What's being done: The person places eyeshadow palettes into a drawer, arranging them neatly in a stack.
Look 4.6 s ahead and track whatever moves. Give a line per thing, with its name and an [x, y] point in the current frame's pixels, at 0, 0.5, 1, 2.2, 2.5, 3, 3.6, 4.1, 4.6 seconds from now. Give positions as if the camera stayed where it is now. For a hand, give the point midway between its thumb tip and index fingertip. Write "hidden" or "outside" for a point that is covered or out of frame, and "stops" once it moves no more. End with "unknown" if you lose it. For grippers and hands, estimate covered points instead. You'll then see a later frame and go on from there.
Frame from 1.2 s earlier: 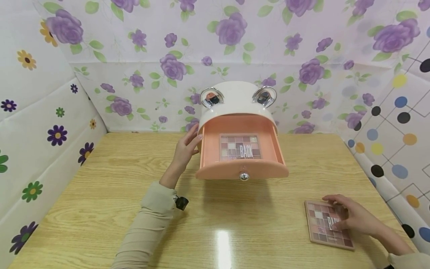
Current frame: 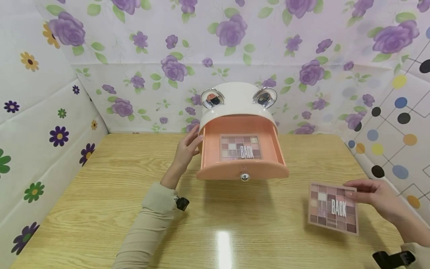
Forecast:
pink eyeshadow palette with BACK lettering: [333, 208] [338, 178] [327, 155] [285, 135] [276, 136] [262, 138] [250, 141] [245, 144] [241, 146]
right hand: [338, 188] [347, 157] [339, 136] [294, 116] [286, 116] [272, 119] [259, 125] [252, 131] [248, 133]

